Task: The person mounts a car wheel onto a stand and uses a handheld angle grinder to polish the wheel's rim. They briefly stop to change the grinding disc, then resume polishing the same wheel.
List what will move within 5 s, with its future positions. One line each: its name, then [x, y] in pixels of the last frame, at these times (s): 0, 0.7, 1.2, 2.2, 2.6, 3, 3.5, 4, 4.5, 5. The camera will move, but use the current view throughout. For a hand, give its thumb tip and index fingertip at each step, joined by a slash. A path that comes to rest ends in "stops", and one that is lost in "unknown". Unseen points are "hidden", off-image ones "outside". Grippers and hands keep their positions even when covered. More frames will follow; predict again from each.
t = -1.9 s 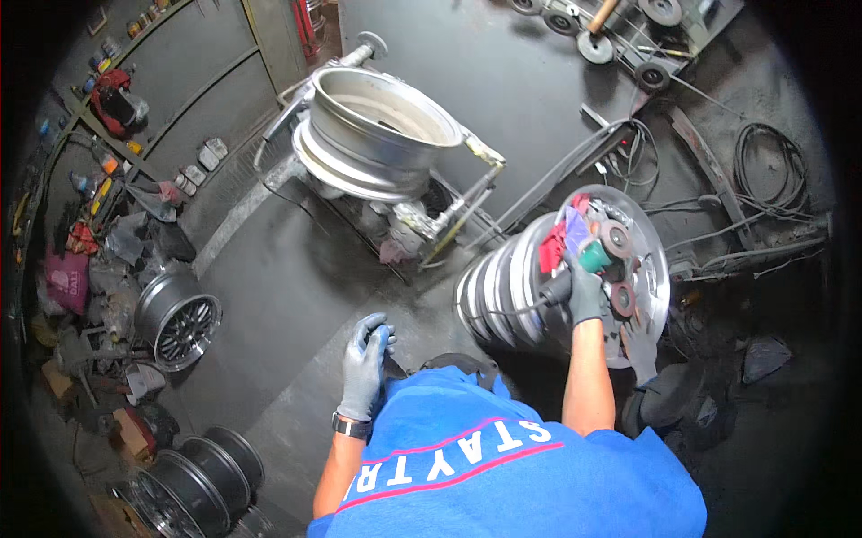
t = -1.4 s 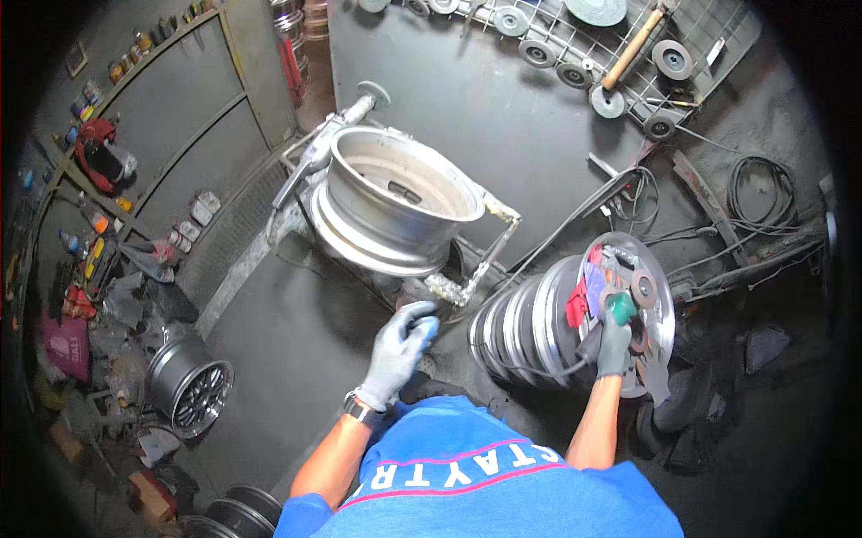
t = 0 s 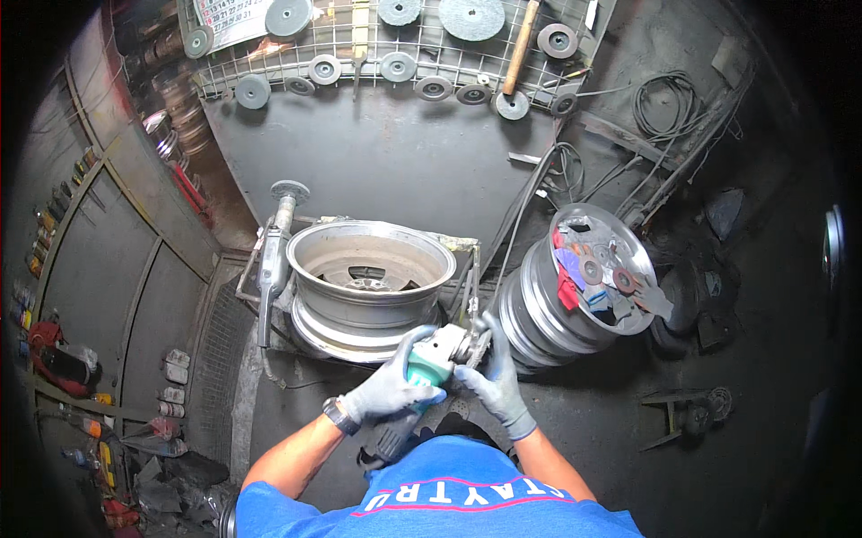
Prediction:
green angle grinder: [420, 383] [421, 396] [415, 404] [410, 411] [411, 412] [415, 414] [434, 402] [483, 369] [487, 359] [483, 370]
worn brown flap disc: [478, 350] [472, 367] [459, 357] [447, 367] [448, 367] [450, 367] [470, 359] [542, 306] [594, 268] [594, 268]
small metal lock nut: hidden hidden hidden [450, 367] [454, 367] [457, 367] [487, 355] hidden hidden hidden
left hand: [441, 398]/[427, 328] [438, 406]/[436, 354] [426, 405]/[433, 374] [418, 399]/[431, 383] [420, 400]/[435, 388] [419, 398]/[437, 401] [437, 390]/[454, 393] [481, 358]/[492, 359] [480, 353]/[492, 348] [474, 359]/[490, 357]
right hand: [457, 374]/[489, 316] [454, 375]/[484, 344] [452, 362]/[459, 345] [449, 379]/[457, 365] [463, 375]/[462, 358] [462, 377]/[460, 359] [489, 360]/[488, 346] [559, 313]/[553, 320] [616, 277]/[617, 286] [630, 280]/[628, 285]

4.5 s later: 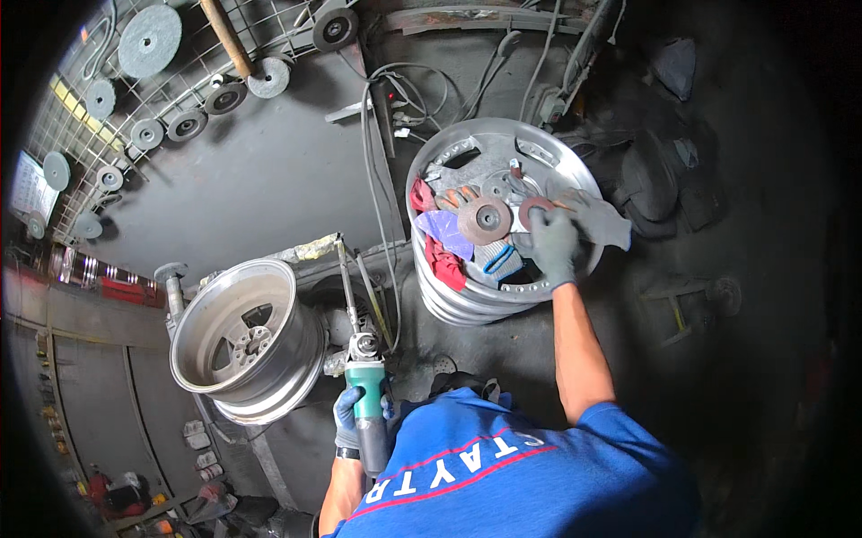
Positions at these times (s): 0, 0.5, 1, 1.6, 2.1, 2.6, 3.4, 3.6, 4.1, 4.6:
green angle grinder: [366, 393] [366, 404] [354, 426] [332, 456] stops
red flap disc: [537, 213] [546, 208] [333, 372] [317, 404] [310, 415] [313, 417] [320, 416] [319, 417] [321, 418] [314, 422]
left hand: [354, 391]/[376, 372] [351, 398]/[377, 382] [340, 416]/[360, 392] [315, 442]/[336, 421] [311, 447]/[332, 430] [313, 449]/[335, 431] [318, 448]/[343, 434] stops
right hand: [534, 210]/[544, 217] [557, 209]/[557, 213] [362, 355]/[369, 360] [353, 389]/[359, 384] [315, 425]/[305, 414] [316, 430]/[313, 422] [327, 427]/[317, 419] [328, 425]/[319, 416] [322, 430]/[317, 420] [334, 427]/[332, 405]

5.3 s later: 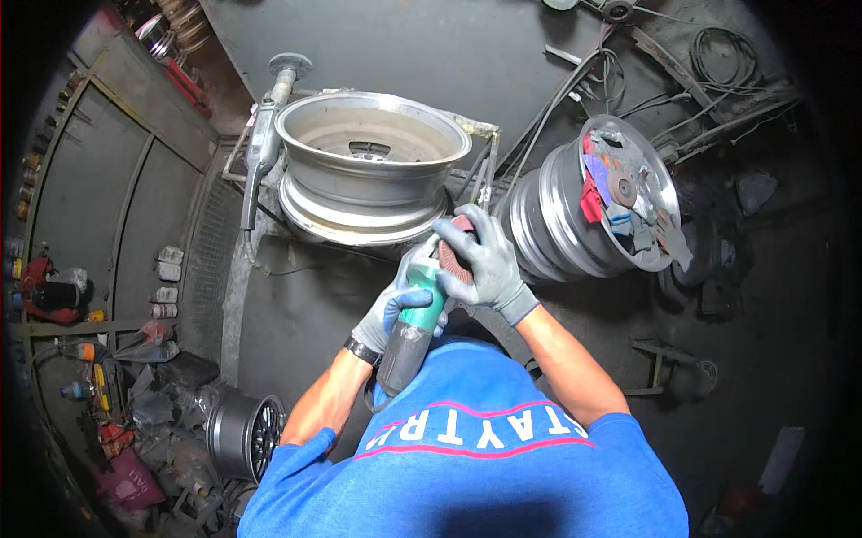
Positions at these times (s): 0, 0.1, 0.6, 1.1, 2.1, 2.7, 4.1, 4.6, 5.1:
green angle grinder: [419, 309] [418, 305] [431, 280] [527, 263] [524, 346] [393, 328] [325, 301] stops
red flap disc: [457, 249] [458, 241] [485, 230] [536, 193] [538, 297] [390, 273] [333, 254] [322, 250] [327, 250]
left hand: [427, 292]/[436, 259] [429, 292]/[434, 253] [445, 280]/[436, 221] [533, 309]/[501, 236] [496, 404]/[489, 370] [366, 342]/[380, 342] [323, 307]/[346, 305] [315, 300]/[338, 299] [319, 298]/[344, 299]
right hand: [440, 275]/[438, 224] [443, 265]/[448, 213] [498, 240]/[531, 194] [493, 296]/[510, 263] [520, 355]/[520, 335] [370, 337]/[402, 308] [307, 315]/[351, 291] stops

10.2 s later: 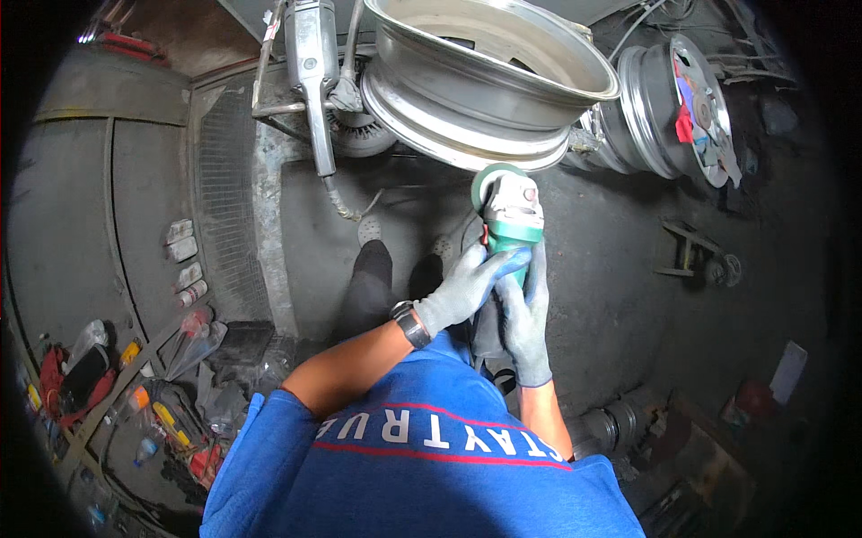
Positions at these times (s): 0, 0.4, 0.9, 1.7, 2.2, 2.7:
green angle grinder: [509, 249] [505, 251] [488, 245] [481, 243] stops
red flap disc: [500, 188] [496, 191] [479, 186] [470, 183] [457, 182] [463, 184]
left hand: [512, 256]/[519, 240] [509, 256]/[517, 241] [495, 253]/[506, 240] [490, 254]/[499, 240] [475, 245]/[489, 233] [480, 245]/[495, 236]
right hand: [500, 275]/[529, 231] [495, 273]/[526, 231] [480, 270]/[513, 228] [472, 269]/[508, 228] [461, 268]/[497, 223] [463, 267]/[501, 224]

